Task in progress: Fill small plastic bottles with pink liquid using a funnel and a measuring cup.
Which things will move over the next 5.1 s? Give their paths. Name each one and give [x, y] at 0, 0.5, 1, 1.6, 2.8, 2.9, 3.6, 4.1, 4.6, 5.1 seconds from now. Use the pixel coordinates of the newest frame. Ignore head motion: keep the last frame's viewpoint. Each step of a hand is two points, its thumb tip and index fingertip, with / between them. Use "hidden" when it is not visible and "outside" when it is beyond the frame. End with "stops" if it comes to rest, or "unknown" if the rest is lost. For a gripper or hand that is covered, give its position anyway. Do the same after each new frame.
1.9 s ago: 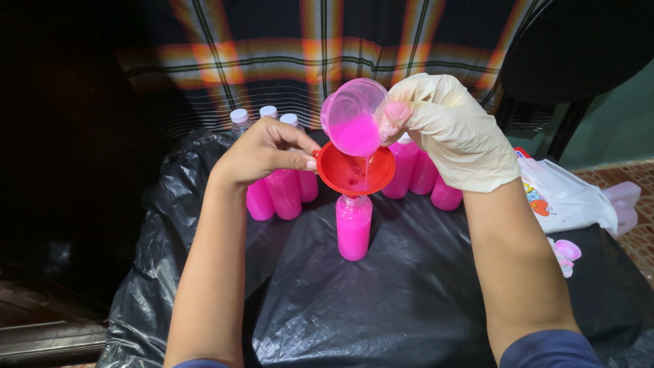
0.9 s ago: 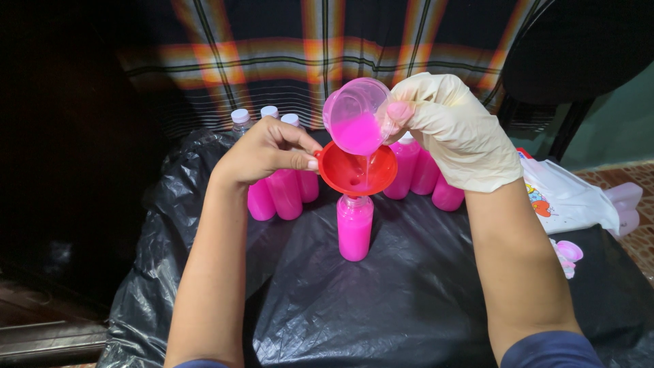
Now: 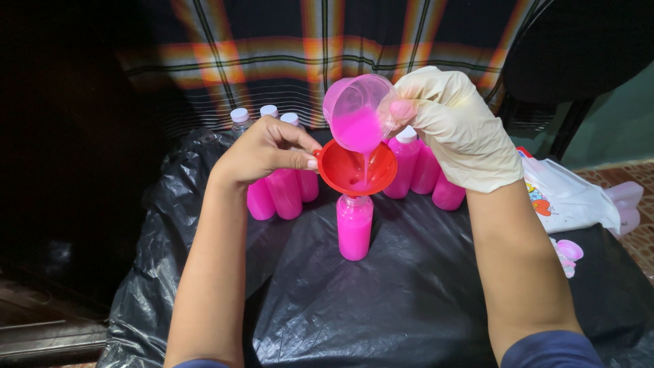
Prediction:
translucent plastic measuring cup: [359, 111] [359, 108] [361, 99] [364, 86] [364, 87] [364, 90] [362, 95] [367, 95] stops
right hand: [384, 107]/[384, 119] [385, 103]/[383, 118] [388, 99]/[382, 113] [395, 94]/[385, 100] [403, 106]/[413, 115] [404, 107]/[411, 113] [403, 112]/[407, 110] [406, 114]/[409, 110] [400, 110]/[405, 100] [395, 114]/[400, 101]

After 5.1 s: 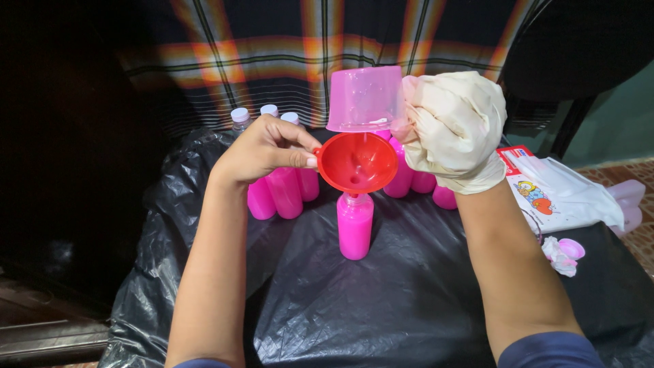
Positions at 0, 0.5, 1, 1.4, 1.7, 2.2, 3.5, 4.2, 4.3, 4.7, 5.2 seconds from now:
translucent plastic measuring cup: [365, 99] [363, 100] [373, 85] [364, 98] stops

